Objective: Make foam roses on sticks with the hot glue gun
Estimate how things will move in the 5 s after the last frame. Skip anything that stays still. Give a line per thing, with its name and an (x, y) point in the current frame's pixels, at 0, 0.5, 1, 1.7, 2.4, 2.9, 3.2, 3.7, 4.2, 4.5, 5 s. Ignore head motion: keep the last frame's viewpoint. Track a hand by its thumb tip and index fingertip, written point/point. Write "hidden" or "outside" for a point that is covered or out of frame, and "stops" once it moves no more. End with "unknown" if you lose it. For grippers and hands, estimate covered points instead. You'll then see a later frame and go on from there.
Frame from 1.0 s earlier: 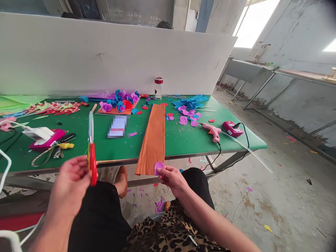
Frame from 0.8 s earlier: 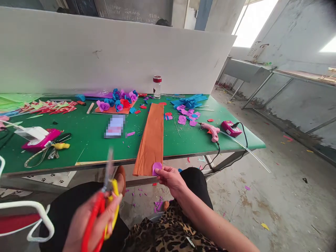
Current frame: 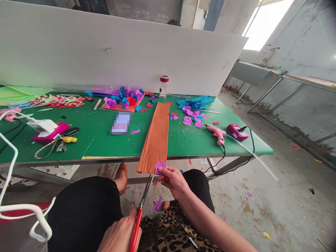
scissors with red and yellow handles: (130, 182) (147, 201) (149, 199) (149, 198) (150, 198) (149, 198) (147, 198) (146, 192) stops

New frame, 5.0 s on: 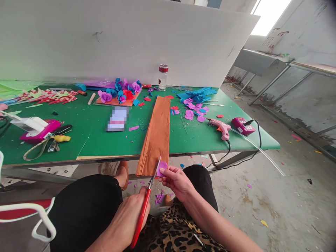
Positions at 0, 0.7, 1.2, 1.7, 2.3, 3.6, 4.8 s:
scissors with red and yellow handles: (148, 194) (144, 187) (145, 183) (146, 182) (144, 183) (143, 183) hidden
purple foam petal template: (162, 169) (164, 167) (165, 167) (166, 167) (166, 168) (169, 170) (174, 174)
long folded orange foam strip: (157, 136) (159, 134) (161, 133) (162, 133) (162, 134) (164, 135) (168, 137)
left hand: (145, 200)/(147, 204) (140, 191)/(140, 196) (138, 188)/(140, 194) (143, 189)/(141, 195) (139, 191)/(140, 196) (128, 190)/(132, 195) unknown
right hand: (160, 169)/(163, 173) (163, 167)/(166, 172) (164, 168)/(165, 173) (165, 168)/(167, 173) (164, 169)/(166, 174) (168, 170)/(169, 174) (174, 175)/(174, 178)

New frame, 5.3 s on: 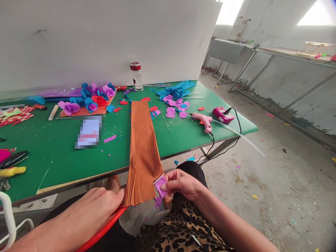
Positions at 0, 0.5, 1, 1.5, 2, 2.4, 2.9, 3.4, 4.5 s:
scissors with red and yellow handles: (124, 209) (128, 207) (131, 205) (133, 200) (135, 192) (150, 176) (125, 168) (140, 181) (154, 179)
purple foam petal template: (161, 185) (162, 186) (162, 185) (170, 180) (173, 181) (157, 185) (148, 163) (162, 149) (166, 153)
right hand: (161, 189)/(163, 190) (160, 188)/(164, 190) (160, 188)/(164, 190) (168, 180)/(172, 184) (173, 186)/(175, 185) (153, 200)/(160, 195) (146, 170)/(144, 164) (162, 149)/(163, 148) (164, 155)/(164, 152)

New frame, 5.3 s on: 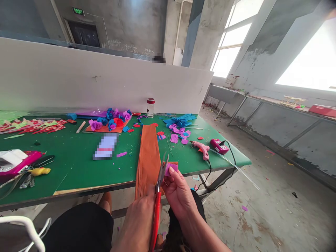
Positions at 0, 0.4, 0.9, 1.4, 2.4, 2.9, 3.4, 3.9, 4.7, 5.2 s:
scissors with red and yellow handles: (158, 195) (157, 196) (152, 201) (147, 210) (136, 221) (140, 218) (141, 216) (141, 218) (137, 224) (138, 224)
purple foam petal template: (171, 169) (171, 169) (170, 172) (167, 176) (167, 189) (168, 187) (167, 191) (167, 192) (167, 196) (164, 200)
left hand: (157, 219)/(158, 199) (152, 209)/(155, 204) (147, 208)/(149, 204) (143, 217)/(146, 212) (118, 242)/(130, 235) (125, 230)/(135, 230) (126, 229)/(138, 224) (128, 229)/(139, 227) (122, 234)/(134, 232) unknown
right hand: (170, 170)/(170, 169) (170, 169)/(171, 169) (170, 170)/(169, 171) (167, 174)/(166, 177) (165, 186)/(166, 189) (164, 187)/(169, 191) (165, 190)/(169, 193) (166, 191)/(169, 195) (165, 195)/(171, 198) (162, 198)/(166, 201)

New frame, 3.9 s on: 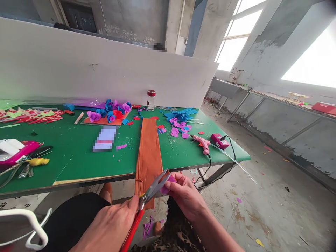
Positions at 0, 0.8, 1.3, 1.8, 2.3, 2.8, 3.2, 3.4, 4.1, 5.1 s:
scissors with red and yellow handles: (140, 209) (137, 213) (138, 214) (139, 215) (125, 202) (137, 192) (134, 192) (136, 196) (146, 208) (148, 207)
purple foam petal template: (167, 184) (167, 189) (164, 192) (162, 193) (161, 195) (154, 198) (154, 191) (161, 188) (166, 188) (166, 190)
left hand: (128, 219)/(138, 216) (122, 223)/(133, 221) unknown
right hand: (166, 183)/(169, 187) (165, 188)/(171, 191) (163, 191)/(166, 193) (162, 192)/(165, 196) (158, 194)/(164, 196) (153, 197)/(153, 196) (157, 188)/(155, 190) (162, 181)/(162, 187) (166, 179)/(169, 184) (166, 182)/(168, 186)

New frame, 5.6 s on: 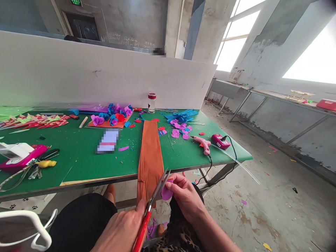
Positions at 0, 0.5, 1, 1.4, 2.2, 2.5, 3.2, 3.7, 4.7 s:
scissors with red and yellow handles: (148, 211) (146, 214) (137, 188) (138, 178) (137, 214) (136, 219) (134, 223) (135, 202) (137, 164)
purple foam petal template: (167, 190) (168, 193) (161, 182) (155, 182) (165, 194) (166, 200) (164, 192) (163, 187) (157, 170)
left hand: (144, 221)/(148, 222) (142, 219)/(148, 213) (149, 193)/(142, 192) (156, 181)/(145, 179) (131, 228)/(132, 228) (124, 233)/(134, 221) (124, 235)/(130, 233) unknown
right hand: (168, 184)/(169, 187) (168, 185)/(170, 189) (162, 175)/(165, 179) (154, 179)/(152, 182) (164, 192)/(166, 194) (164, 201)/(162, 200) (164, 206)/(162, 204) (160, 180)/(160, 184) (159, 171)/(155, 179)

